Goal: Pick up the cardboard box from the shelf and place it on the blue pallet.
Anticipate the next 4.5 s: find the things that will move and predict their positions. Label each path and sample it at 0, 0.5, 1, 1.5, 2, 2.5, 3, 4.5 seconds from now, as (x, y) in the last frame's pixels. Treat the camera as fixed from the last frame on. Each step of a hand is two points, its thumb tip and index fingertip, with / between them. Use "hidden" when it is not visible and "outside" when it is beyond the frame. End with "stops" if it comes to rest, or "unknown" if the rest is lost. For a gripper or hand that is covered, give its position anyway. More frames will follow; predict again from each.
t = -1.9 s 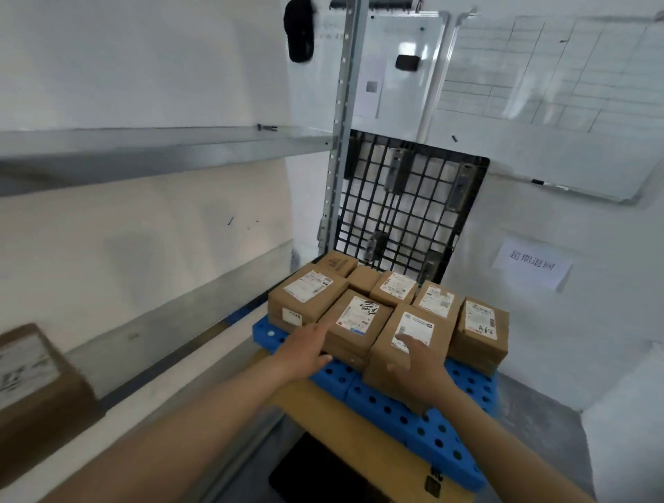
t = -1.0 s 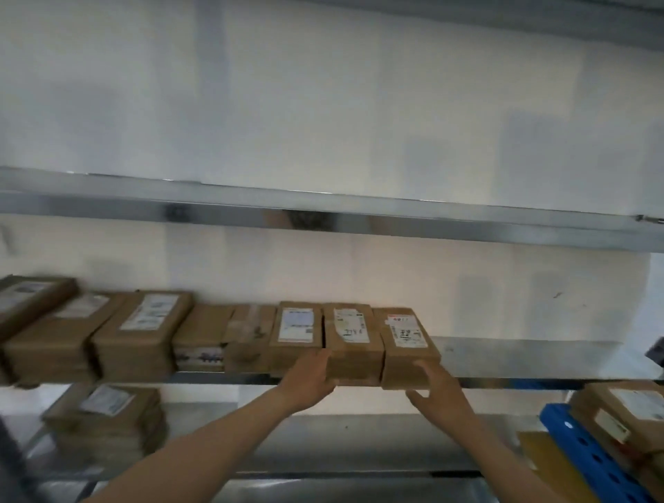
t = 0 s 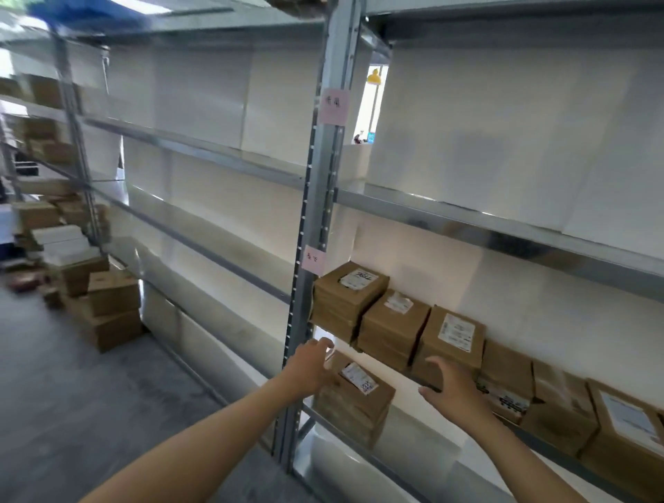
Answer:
cardboard box with label marked 7786: (349, 298) (349, 298) (349, 298) (353, 298) (353, 299) (346, 290) (338, 286) outside
left hand: (339, 371)/(333, 344) (313, 304)/(309, 285) (332, 289)/(333, 276) (328, 296)/(342, 276) (324, 298)/(341, 282) (317, 296)/(333, 275) (313, 286)/(322, 260) outside
right hand: (417, 384)/(423, 356) (358, 308)/(367, 285) (366, 310)/(379, 290) (339, 305)/(356, 286) (334, 307)/(350, 290) (330, 308)/(349, 285) (328, 311)/(349, 281) unknown

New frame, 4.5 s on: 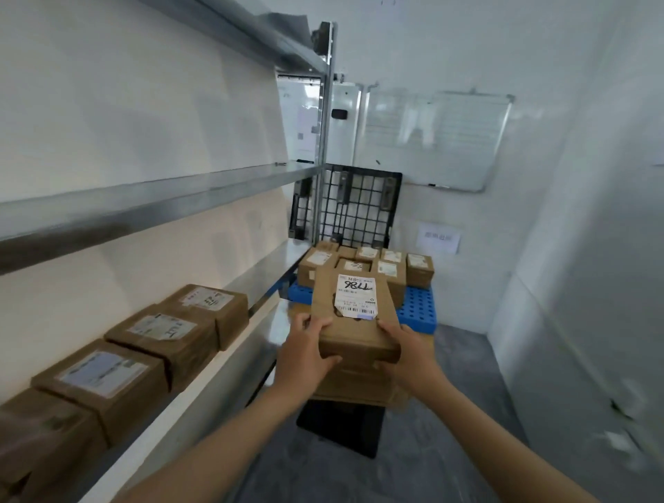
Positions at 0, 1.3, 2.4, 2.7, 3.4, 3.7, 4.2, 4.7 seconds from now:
cardboard box with label marked 7786: (353, 322) (449, 283) (430, 280) (431, 278) (436, 274) (436, 274) hidden hidden
left hand: (343, 354)/(332, 312) (444, 292)/(437, 276) (419, 288)/(418, 277) (420, 285)/(416, 273) (384, 291)/(378, 285) (358, 306)/(341, 297) (286, 393)/(254, 383) outside
right hand: (374, 362)/(378, 317) (460, 297)/(461, 282) (446, 292)/(440, 281) (443, 283)/(441, 280) (408, 281)/(399, 275) (382, 285)/(370, 279) (322, 340)/(303, 323) (198, 498)/(150, 472)

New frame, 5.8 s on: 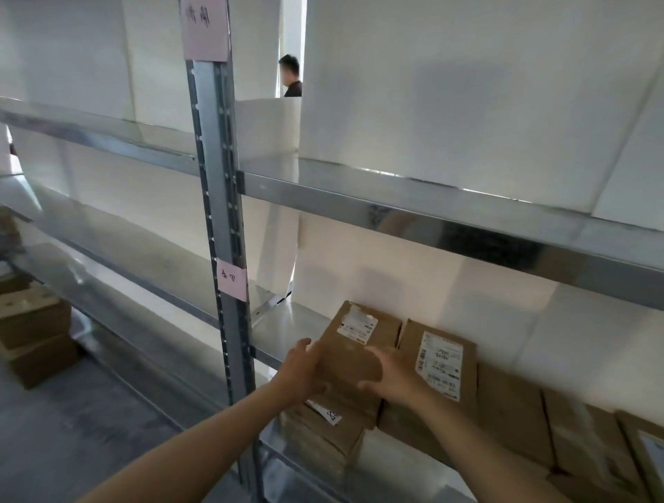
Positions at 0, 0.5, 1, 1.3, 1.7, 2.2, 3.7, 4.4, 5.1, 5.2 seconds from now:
cardboard box with small torn label: (353, 355) (330, 346) (340, 344) (345, 344) (321, 313) (393, 353) hidden hidden hidden hidden
left hand: (328, 384)/(327, 341) (313, 358)/(320, 338) unknown
right hand: (354, 384)/(363, 342) (322, 388)/(333, 340) unknown

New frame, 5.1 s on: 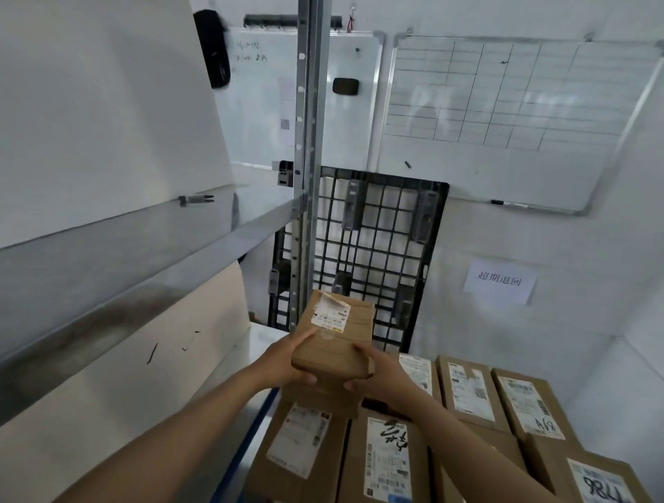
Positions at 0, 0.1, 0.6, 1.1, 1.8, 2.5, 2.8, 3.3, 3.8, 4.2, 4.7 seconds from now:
cardboard box with small torn label: (334, 347) (335, 350) (313, 396) (307, 409) (303, 414) (296, 421) stops
left hand: (321, 378)/(318, 322) (322, 379)/(319, 324) (299, 437)/(295, 368) (290, 469)/(290, 391) (281, 497)/(263, 409) unknown
right hand: (344, 384)/(355, 339) (344, 382)/(355, 340) (324, 441)/(333, 387) (314, 472)/(328, 411) (335, 496)/(335, 423) unknown

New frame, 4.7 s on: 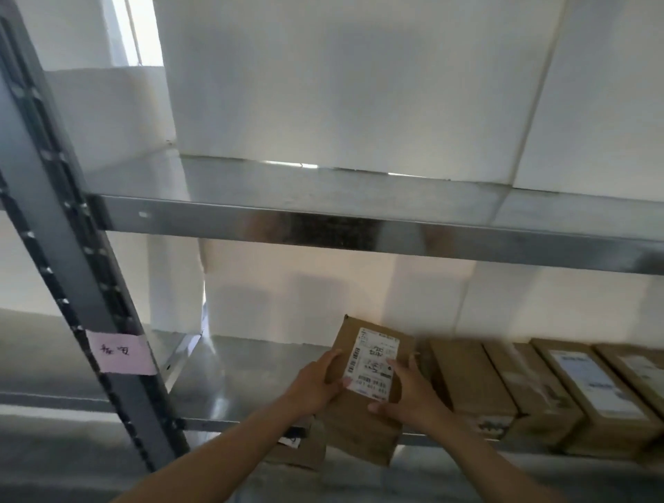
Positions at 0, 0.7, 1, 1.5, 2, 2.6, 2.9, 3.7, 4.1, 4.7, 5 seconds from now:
cardboard box with long barcode label: (366, 386) (365, 385) (363, 384) (405, 357) outside outside outside outside outside outside outside
left hand: (355, 374)/(344, 345) (336, 426)/(346, 356) (329, 427)/(350, 357) (399, 416)/(392, 324) outside unknown
right hand: (356, 407)/(383, 351) (372, 424)/(384, 374) (370, 425)/(390, 381) (417, 413)/(441, 352) outside outside outside outside outside outside outside

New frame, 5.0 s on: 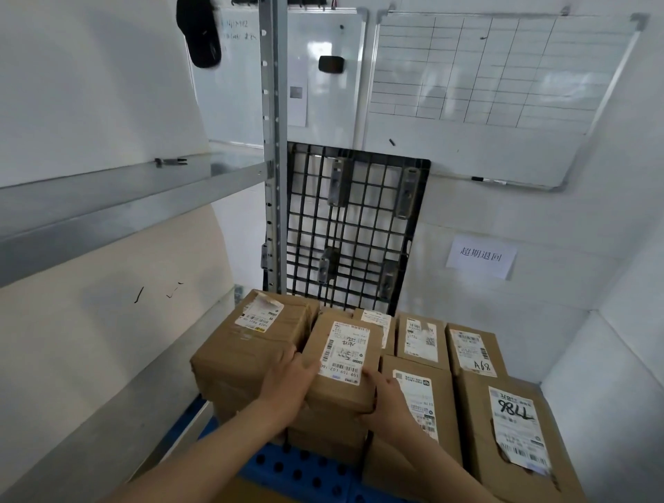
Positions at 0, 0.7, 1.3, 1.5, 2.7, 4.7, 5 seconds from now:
cardboard box with long barcode label: (338, 371) (342, 375) (345, 387) (345, 387) hidden hidden hidden
left hand: (305, 391)/(317, 353) (327, 394)/(330, 340) (185, 429)/(175, 393) outside/(45, 462) unknown
right hand: (358, 412)/(363, 362) (368, 401)/(361, 350) (238, 396)/(231, 357) (126, 463)/(113, 415) unknown

